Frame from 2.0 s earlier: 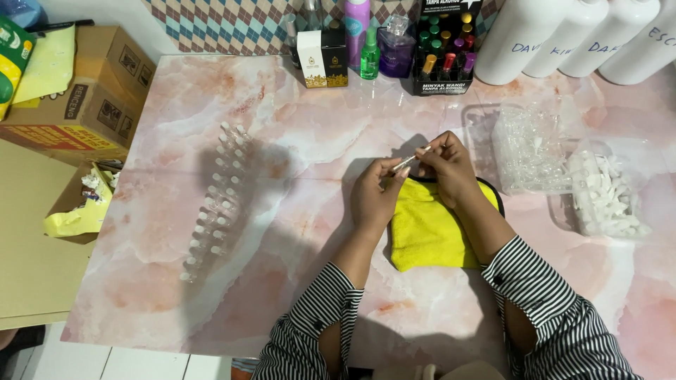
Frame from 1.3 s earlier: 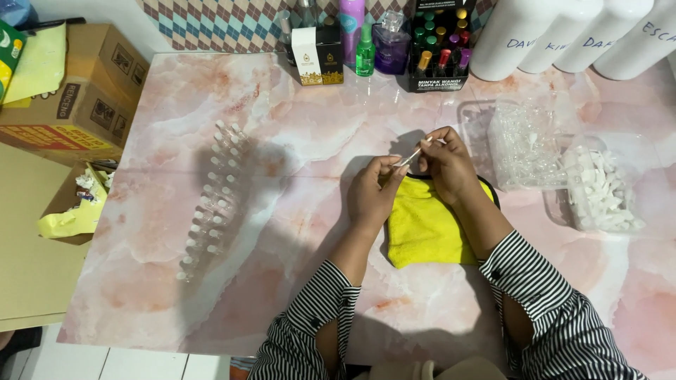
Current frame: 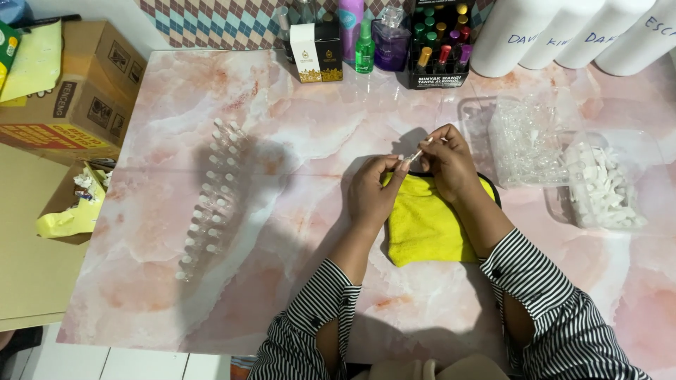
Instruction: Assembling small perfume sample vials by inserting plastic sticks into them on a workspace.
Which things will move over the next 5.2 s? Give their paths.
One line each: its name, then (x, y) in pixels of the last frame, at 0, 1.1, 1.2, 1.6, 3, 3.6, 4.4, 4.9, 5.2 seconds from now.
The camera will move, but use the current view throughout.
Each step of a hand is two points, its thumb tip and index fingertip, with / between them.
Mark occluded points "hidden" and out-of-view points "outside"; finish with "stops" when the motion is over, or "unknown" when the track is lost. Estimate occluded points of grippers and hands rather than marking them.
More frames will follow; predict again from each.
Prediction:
left hand: (406, 162)/(403, 167) (408, 165)/(400, 162) (406, 165)/(400, 161) (407, 166)/(400, 158) (389, 159)/(394, 154) (381, 151)/(391, 167) (385, 152)/(393, 164) (391, 156)/(399, 156) (383, 153)/(391, 145)
right hand: (422, 141)/(431, 139) (421, 142)/(432, 142) (423, 139)/(434, 140) (419, 143)/(432, 144) (398, 157)/(398, 155) (387, 171)/(391, 162) (392, 167)/(396, 153) (406, 152)/(404, 153) (392, 165)/(401, 153)

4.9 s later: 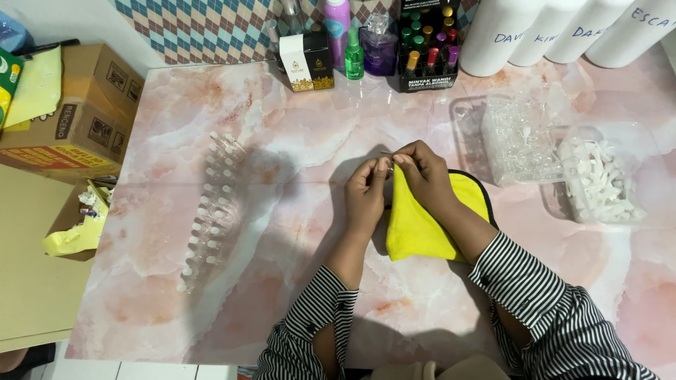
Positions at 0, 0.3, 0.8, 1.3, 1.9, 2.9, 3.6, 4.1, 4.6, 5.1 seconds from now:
left hand: (382, 161)/(391, 160) (374, 158)/(382, 150) (378, 158)/(385, 155) (383, 160)/(384, 156) (377, 159)/(377, 154) (380, 159)/(384, 152) (377, 157)/(376, 154) (386, 160)/(383, 158) stops
right hand: (398, 156)/(396, 157) (385, 169)/(393, 157) (407, 151)/(405, 153) (420, 142)/(421, 147) (386, 172)/(389, 157) (398, 154)/(399, 155) (381, 176)/(384, 163) (393, 158)/(392, 165) (385, 179)/(393, 162) (391, 175)/(396, 162)

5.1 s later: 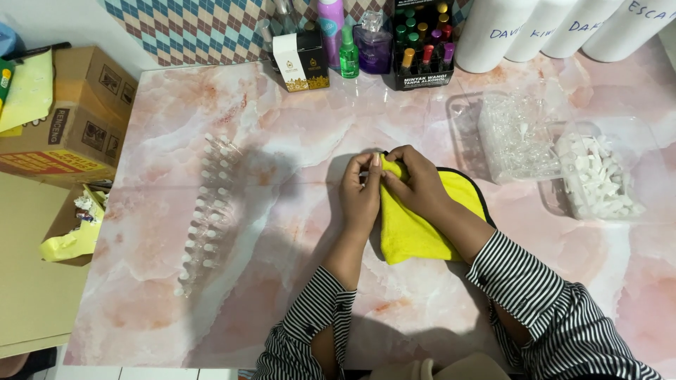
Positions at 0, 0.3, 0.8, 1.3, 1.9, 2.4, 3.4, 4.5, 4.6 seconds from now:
small clear glass vial: hidden hidden (383, 162) (374, 159) (363, 160) (355, 161) (373, 163) (386, 168) (385, 167)
left hand: (377, 157)/(380, 160) (378, 156)/(386, 168) (380, 158)/(383, 160) (363, 156)/(371, 152) (377, 160)/(366, 149) (347, 156)/(339, 148) (377, 159)/(370, 150) (395, 167)/(389, 157) (395, 168)/(389, 157)
right hand: (387, 174)/(392, 161) (387, 172)/(390, 165) (398, 156)/(398, 157) (383, 177)/(388, 163) (388, 164)/(384, 154) (391, 156)/(390, 163) (379, 183)/(384, 174) (521, 127)/(526, 113) (520, 129)/(524, 115)

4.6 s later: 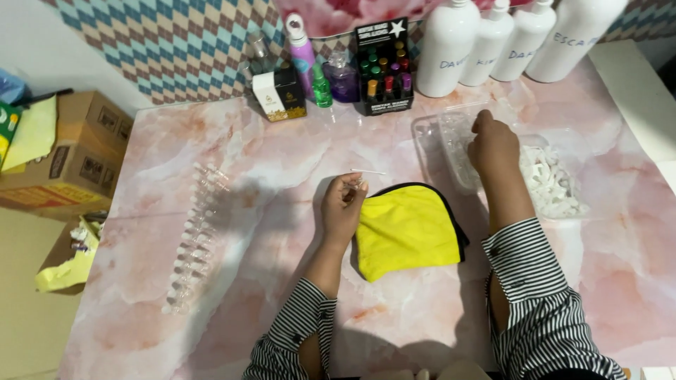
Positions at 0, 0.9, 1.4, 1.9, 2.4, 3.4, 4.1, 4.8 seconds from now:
small clear glass vial: (355, 186) (351, 186) (347, 184) (347, 182) (350, 184) (213, 295) (194, 300) hidden
clear plastic stick stopper: hidden (362, 173) (350, 173) (352, 174) (353, 178) (213, 290) (195, 295) hidden
left hand: (364, 185)/(359, 176) (364, 186)/(354, 176) (356, 181)/(346, 172) (355, 183)/(347, 173) (353, 182)/(347, 174) (227, 316)/(211, 306) (209, 322)/(188, 308) (297, 306)/(280, 279)
right hand: (476, 146)/(478, 133) (365, 167)/(367, 162) (368, 178)/(349, 167) (353, 192)/(364, 177) (359, 192)/(351, 172) (229, 297)/(221, 270) (204, 304)/(207, 284) (287, 253)/(289, 244)

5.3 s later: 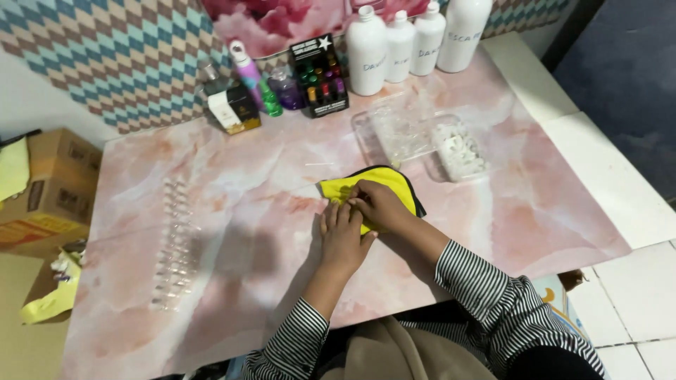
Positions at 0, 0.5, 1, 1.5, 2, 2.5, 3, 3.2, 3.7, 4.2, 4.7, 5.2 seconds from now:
white cotton swab: (321, 165) (321, 165) (321, 165) hidden hidden hidden (310, 152) (304, 157) (311, 154) (309, 150) (307, 159) (308, 159)
small clear glass vial: hidden hidden (398, 128) (313, 160) (291, 163) (294, 165) (293, 165) (290, 165) (293, 166) stops
left hand: (376, 233)/(361, 214) (402, 164)/(397, 148) (397, 166)/(394, 135) (314, 170)/(308, 157) (293, 168)/(289, 159) (299, 169)/(294, 160) (296, 168)/(293, 160) (292, 168)/(290, 158) (296, 169)/(290, 158) (288, 164)/(292, 163) (288, 164)/(290, 163) (300, 174)/(292, 163)
right hand: (350, 201)/(354, 197) (404, 151)/(393, 142) (402, 132)/(400, 126) (316, 158)/(313, 155) (324, 177)/(313, 158) (322, 181)/(318, 170) (311, 153)/(304, 149) (308, 157)/(298, 154) (305, 159)/(312, 144) (304, 153)/(313, 137) (309, 150)/(315, 150) (311, 151)/(317, 150)

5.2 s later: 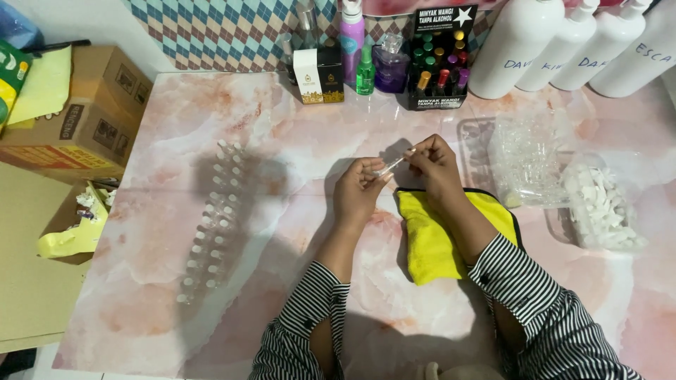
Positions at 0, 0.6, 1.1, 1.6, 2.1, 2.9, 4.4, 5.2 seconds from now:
left hand: (387, 178)/(381, 163) (383, 167)/(382, 162) (383, 166)/(383, 162) (388, 175)/(380, 162) (382, 164)/(384, 163) (388, 168)/(382, 159) (379, 162)/(386, 173) (384, 164)/(386, 170)
right hand: (406, 152)/(414, 154) (420, 146)/(429, 147) (406, 154)/(416, 152) (412, 149)/(423, 145) (409, 150)/(419, 149) (408, 149)/(417, 149) (411, 146)/(423, 148) (414, 147)/(423, 150)

